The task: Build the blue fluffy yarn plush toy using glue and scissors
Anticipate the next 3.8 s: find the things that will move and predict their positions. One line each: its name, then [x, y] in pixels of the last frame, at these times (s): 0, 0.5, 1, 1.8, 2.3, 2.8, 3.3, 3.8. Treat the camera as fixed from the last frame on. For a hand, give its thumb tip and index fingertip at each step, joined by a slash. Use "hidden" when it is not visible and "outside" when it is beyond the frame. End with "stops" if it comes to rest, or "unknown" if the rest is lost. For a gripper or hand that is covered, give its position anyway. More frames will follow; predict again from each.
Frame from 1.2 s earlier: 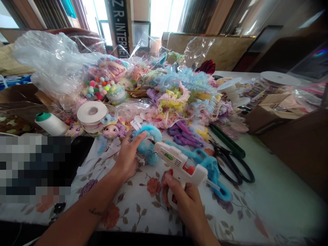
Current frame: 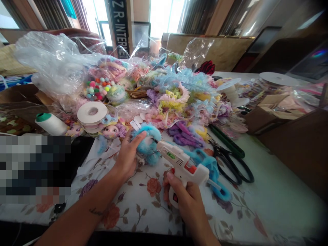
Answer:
right hand: [164, 170]/[164, 187] [161, 173]/[161, 190] [161, 174]/[161, 189] [163, 171]/[163, 189] [164, 171]/[164, 187] [166, 170]/[163, 178] [164, 171]/[163, 182] [162, 172]/[162, 188]

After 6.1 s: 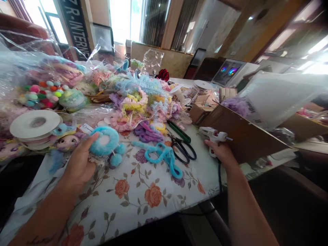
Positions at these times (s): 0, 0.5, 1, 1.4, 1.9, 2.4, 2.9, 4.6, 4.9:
blue fluffy plush toy: [106, 145] [102, 142] [103, 143] [104, 143] [107, 145] [113, 154] [121, 161] stops
long blue fluffy yarn strand: [162, 154] [152, 153] [155, 153] [135, 168] [153, 155] [134, 153] [151, 153] [150, 157] [149, 157]
left hand: [101, 132]/[100, 131] [96, 130]/[97, 130] [94, 130]/[96, 129] [97, 131]/[99, 130] [100, 132]/[104, 131] [113, 138]/[113, 138] [121, 143]/[120, 145] [123, 142]/[125, 145] [122, 143]/[124, 144]

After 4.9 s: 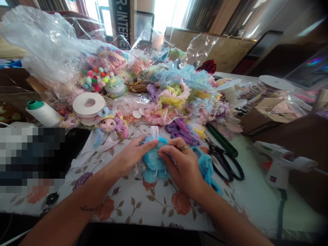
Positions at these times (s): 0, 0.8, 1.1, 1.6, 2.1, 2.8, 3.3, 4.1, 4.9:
long blue fluffy yarn strand: [205, 166] [205, 167] [206, 167] [210, 166] stops
left hand: [159, 138]/[158, 139] [158, 139]/[158, 142] [156, 141]/[156, 140] [160, 136]/[159, 135] [165, 152]/[156, 134] [164, 148]/[158, 135] stops
right hand: [163, 150]/[159, 153] [162, 148]/[158, 152] [162, 148]/[158, 150] [167, 148]/[168, 146] [166, 150]/[165, 150] [168, 149]/[166, 153] [167, 149]/[167, 153] [167, 149]/[168, 156] [165, 149]/[166, 153]

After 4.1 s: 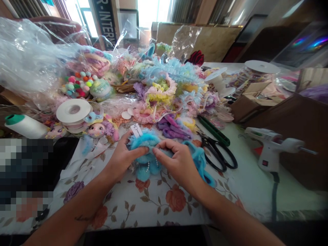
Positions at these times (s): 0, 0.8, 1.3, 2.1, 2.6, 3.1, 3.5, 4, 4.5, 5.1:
left hand: [149, 148]/[144, 132] [150, 147]/[143, 134] [150, 150]/[143, 135] [151, 152]/[143, 138] [149, 142]/[146, 136] [150, 149]/[144, 135] [151, 148]/[144, 135] [154, 156]/[148, 138] [148, 150]/[142, 137] [150, 145]/[144, 135]
right hand: [155, 147]/[157, 154] [154, 148]/[155, 152] [153, 146]/[156, 151] [150, 146]/[155, 147] [152, 143]/[158, 146] [150, 146]/[158, 147] [149, 144]/[158, 147] [148, 143]/[161, 148] [145, 152]/[147, 142] [148, 150]/[150, 143]

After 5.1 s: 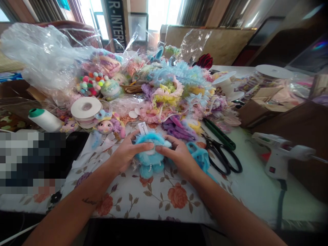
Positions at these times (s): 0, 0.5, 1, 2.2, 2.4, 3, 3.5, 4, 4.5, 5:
blue fluffy plush toy: [150, 154] [151, 154] [151, 155] [162, 143] [166, 141] [166, 139] [168, 144] [164, 143] [161, 141] [162, 139]
long blue fluffy yarn strand: [201, 159] [202, 160] [202, 160] [204, 159] [207, 157] stops
left hand: [155, 143]/[150, 134] [158, 147]/[151, 133] [157, 146]/[152, 137] [157, 150]/[165, 135] [160, 153]/[166, 141] [161, 155]/[167, 147] [160, 164]/[167, 154] [163, 163]/[169, 152] [160, 159]/[169, 151] [161, 162]/[172, 150]
right hand: [153, 147]/[155, 141] [154, 145]/[159, 142] [154, 147]/[160, 143] [162, 137]/[165, 134] [167, 136]/[170, 133] [169, 135]/[171, 133] [172, 139]/[170, 137] [165, 139]/[170, 137] [165, 142]/[167, 136] [168, 142]/[169, 137]

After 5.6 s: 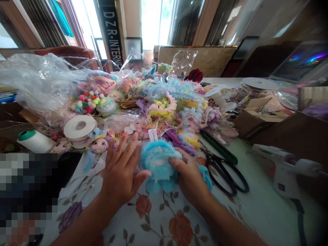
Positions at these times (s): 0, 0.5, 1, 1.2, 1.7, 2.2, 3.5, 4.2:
blue fluffy plush toy: [159, 165] [151, 171] [146, 167] [143, 163] [144, 166] [145, 166] [139, 163] [136, 159]
long blue fluffy yarn strand: [205, 177] [203, 180] [189, 168] [196, 187] [198, 191] [199, 191] [158, 205] [186, 206]
left hand: [151, 171]/[148, 144] [154, 171]/[147, 149] [149, 161]/[142, 149] [148, 161]/[143, 150] [147, 167]/[142, 146] [150, 171]/[142, 145] [143, 159]/[138, 149] [139, 159]/[135, 142]
right hand: [166, 156]/[167, 156] [155, 166]/[155, 160] [162, 160]/[163, 161] [153, 186]/[147, 186] [155, 182]/[156, 183] [156, 170]/[151, 168] [160, 175]/[151, 169] [213, 170]/[223, 172]

